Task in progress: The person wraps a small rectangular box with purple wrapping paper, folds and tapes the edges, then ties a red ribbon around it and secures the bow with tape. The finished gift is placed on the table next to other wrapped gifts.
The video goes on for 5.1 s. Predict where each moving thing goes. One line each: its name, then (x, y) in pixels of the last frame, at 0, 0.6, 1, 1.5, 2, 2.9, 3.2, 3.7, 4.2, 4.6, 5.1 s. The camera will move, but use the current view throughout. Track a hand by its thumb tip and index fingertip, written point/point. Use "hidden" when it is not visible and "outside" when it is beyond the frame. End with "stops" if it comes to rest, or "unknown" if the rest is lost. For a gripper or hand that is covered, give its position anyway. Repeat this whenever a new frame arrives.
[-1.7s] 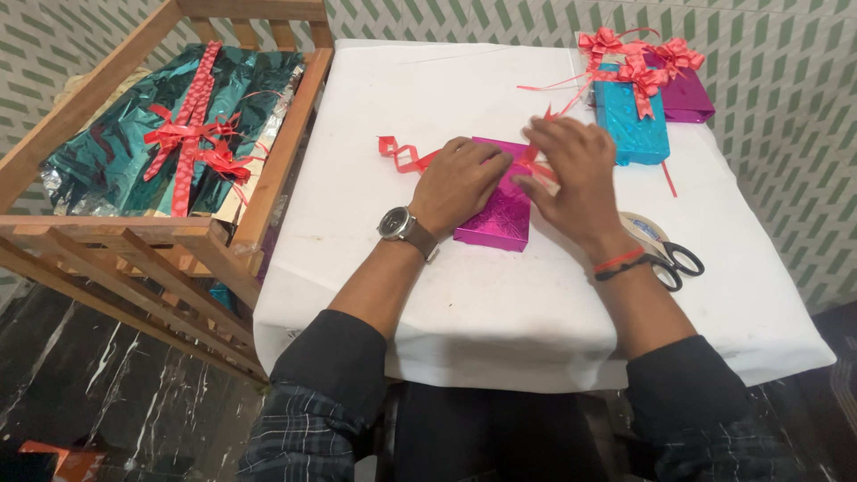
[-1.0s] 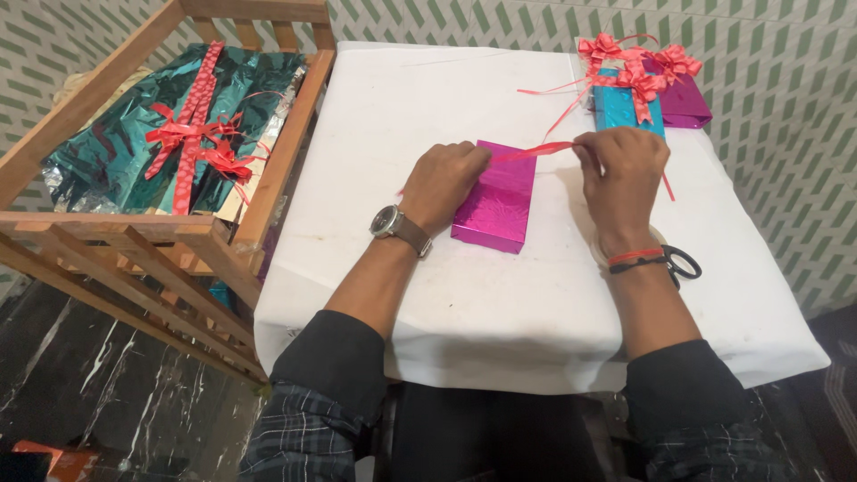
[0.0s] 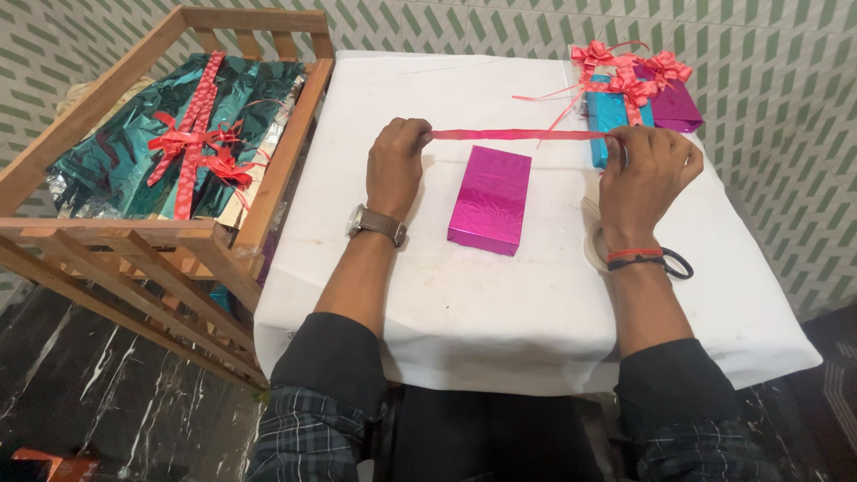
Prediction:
red pull-bow ribbon: (516, 134) (505, 129) (491, 132) (456, 141) (450, 134) (447, 142) (452, 137) (512, 125) (466, 133) (471, 124) (511, 159)
left hand: (427, 134)/(425, 131) (415, 126)/(408, 124) (388, 124)/(390, 118) (359, 127)/(360, 128) (354, 122)/(342, 114) (324, 126)/(305, 121) (330, 118)/(313, 117) (479, 151)/(470, 152) (505, 162)/(489, 130) (476, 145)/(448, 127) (507, 181)/(492, 141)
right hand: (611, 144)/(613, 144) (612, 145)/(614, 143) (587, 149)/(590, 148) (548, 162)/(552, 159) (547, 158)/(554, 157) (559, 151)/(575, 127) (568, 148)/(576, 133) (571, 142)/(569, 139) (534, 166)/(530, 156) (535, 166)/(531, 157) (547, 164)/(545, 159)

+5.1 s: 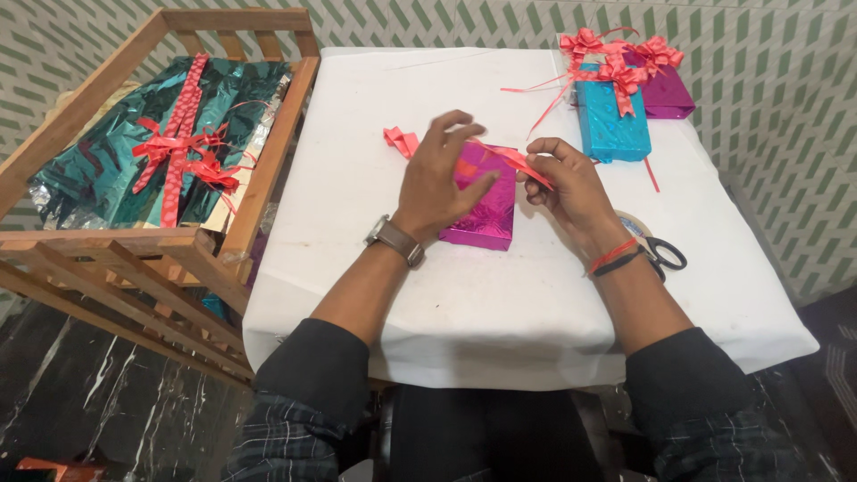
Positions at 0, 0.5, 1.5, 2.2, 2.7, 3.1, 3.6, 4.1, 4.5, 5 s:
red pull-bow ribbon: (495, 154) (485, 148) (493, 160) (491, 144) (476, 145) (450, 147) (448, 141) (444, 123) (436, 116) (438, 119)
left hand: (491, 177)/(474, 137) (475, 162)/(476, 155) (490, 171)/(483, 141) (491, 166)/(483, 146) (495, 176)/(497, 147) (491, 165)/(492, 163) (482, 153)/(474, 160) (454, 135)/(455, 136) (436, 125)/(439, 129) (426, 125)/(431, 126)
right hand: (532, 158)/(530, 153) (617, 118)/(558, 125) (513, 171)/(518, 162) (507, 165)/(500, 162) (505, 172)/(497, 151) (501, 171)/(500, 172) (496, 174)/(493, 160) (493, 175)/(497, 174) (489, 179)/(489, 174) (481, 189)/(479, 180)

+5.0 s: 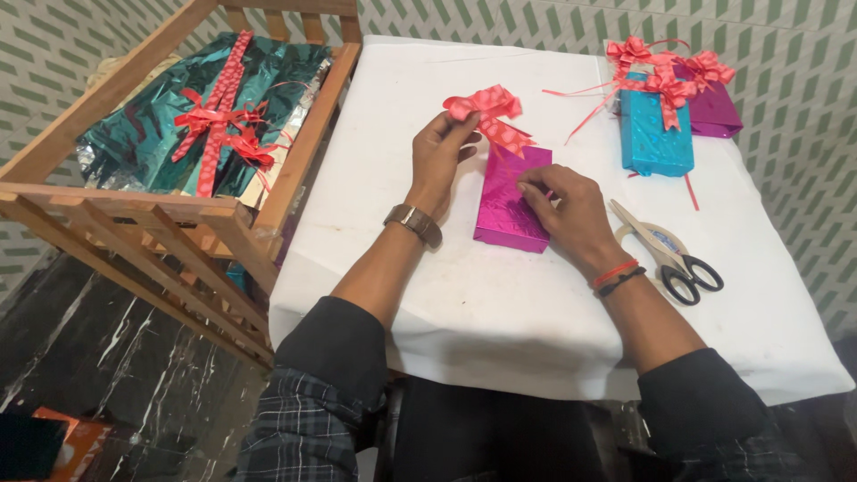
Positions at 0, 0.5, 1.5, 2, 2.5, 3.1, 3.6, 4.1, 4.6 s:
red pull-bow ribbon: (487, 112) (509, 119) (524, 148) (483, 100) (459, 95) (418, 83) (402, 76) stops
left hand: (475, 117)/(479, 119) (495, 124)/(499, 123) (511, 144)/(516, 146) (481, 110)/(489, 122) (473, 113)/(477, 103) (431, 94)/(433, 81) (412, 86)/(410, 71) (400, 84)/(397, 68) (399, 80)/(380, 63)
right hand: (523, 187)/(522, 177) (516, 203)/(525, 199) (515, 209)/(522, 207) (513, 213)/(487, 182) (517, 208)/(498, 181) (543, 188)/(532, 169) (557, 179)/(549, 172) (564, 177)/(557, 172) (576, 174)/(570, 170)

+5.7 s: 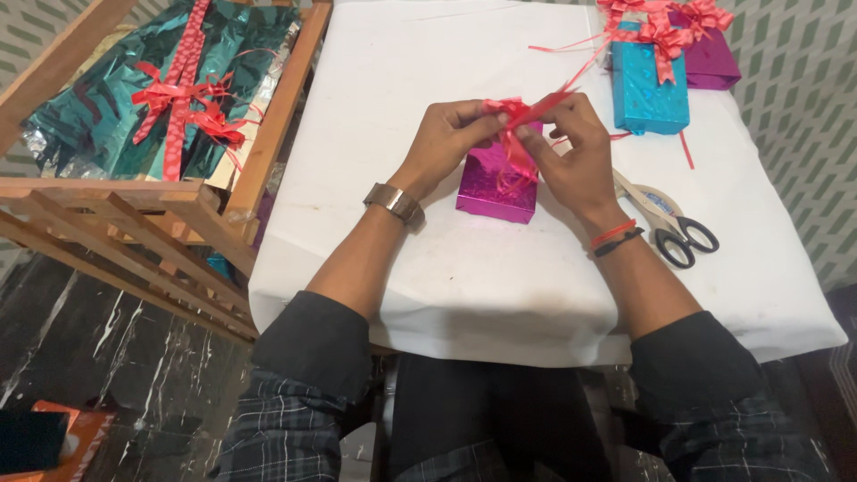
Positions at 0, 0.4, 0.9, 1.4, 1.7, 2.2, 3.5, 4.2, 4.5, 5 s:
red pull-bow ribbon: (513, 115) (512, 114) (482, 90) (427, 118) (342, 174) (271, 181) (284, 201) (298, 196) (320, 204) (324, 197)
purple wrapped box: (498, 177) (498, 177) (500, 164) (471, 172) (374, 196) (329, 200) (351, 213) stops
roll of clear tape: (645, 212) (645, 212) (645, 212) (645, 212) (645, 212) (645, 212) (645, 212) (645, 212) (607, 210) (539, 208)
black-handled scissors: (667, 226) (667, 226) (667, 226) (667, 226) (667, 226) (667, 226) (667, 226) (667, 226) (667, 226) (572, 210)
left hand: (502, 120)/(512, 114) (500, 119)/(508, 110) (474, 90)/(478, 77) (417, 125)/(421, 113) (334, 182)/(341, 173) (263, 193)/(276, 194) (275, 205)/(287, 211) (296, 202)/(294, 228) (319, 208)/(305, 232) (324, 200)/(297, 192)
right hand: (519, 135)/(524, 118) (524, 124)/(527, 119) (534, 128)/(539, 126) (488, 147)/(489, 133) (397, 174)/(389, 154) (327, 240)/(311, 195) (557, 244)/(548, 208) (599, 256)/(592, 227) (582, 247)/(572, 220) (555, 248)/(540, 218)

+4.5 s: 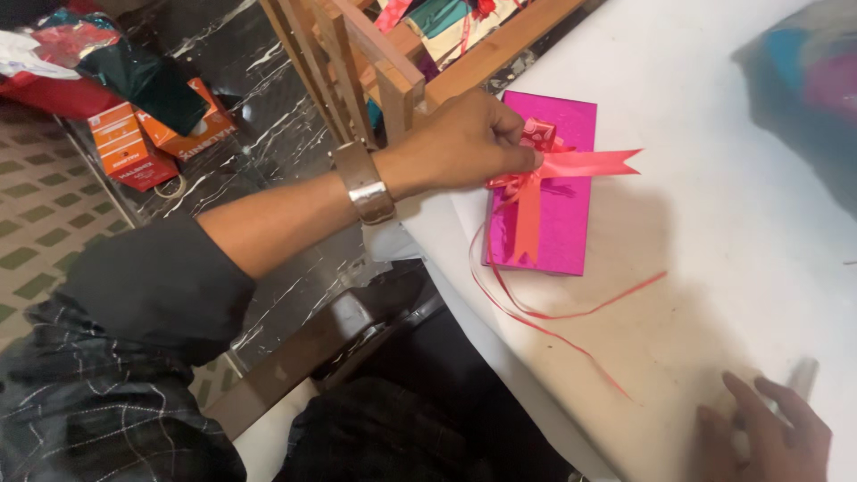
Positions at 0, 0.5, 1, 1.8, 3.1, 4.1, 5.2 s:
red pull-bow ribbon: (538, 158) (566, 150) (564, 139) (569, 133) (601, 260) (698, 366) (687, 365)
purple wrapped box: (544, 187) (544, 187) (544, 187) (544, 187) (585, 251) (652, 316) (652, 316)
roll of clear tape: (766, 424) (728, 374) (697, 348) (717, 222) (689, 332) (821, 364) (764, 371)
black-handled scissors: (801, 388) (741, 364) (737, 381) stops
left hand: (533, 162)/(496, 168) (544, 158)/(529, 122) (546, 155)/(531, 139) (542, 149)/(518, 104) (592, 214)/(590, 179) (659, 268)/(669, 264) (670, 278)/(678, 258)
right hand: (707, 414)/(733, 388) (693, 410)/(716, 375) (642, 358)/(680, 316) (710, 298)/(745, 246) (639, 330)/(643, 296) (730, 387)/(796, 365) (804, 409)/(809, 377)

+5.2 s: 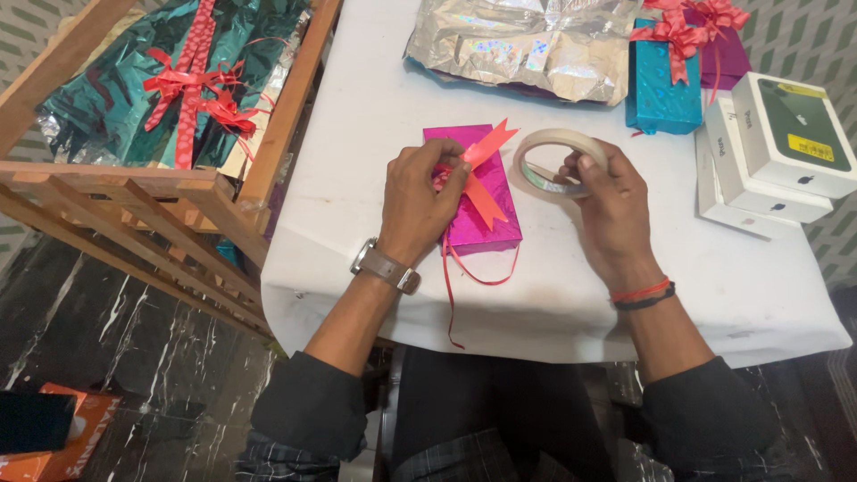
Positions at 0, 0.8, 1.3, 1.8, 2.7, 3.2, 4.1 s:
red pull-bow ribbon: (465, 169) (467, 174) (497, 197) stops
roll of clear tape: (560, 166) (557, 177) (553, 181) (534, 176) (540, 174) stops
left hand: (466, 166)/(459, 154) (479, 172)/(468, 152) (515, 182)/(516, 151) (521, 189)/(522, 145) (510, 172)/(509, 163) (507, 168)/(511, 140) (511, 175)/(505, 163)
right hand: (585, 161)/(574, 147) (595, 163)/(572, 158) (610, 174)/(577, 168) (557, 194)/(541, 187) (544, 205)/(533, 192) stops

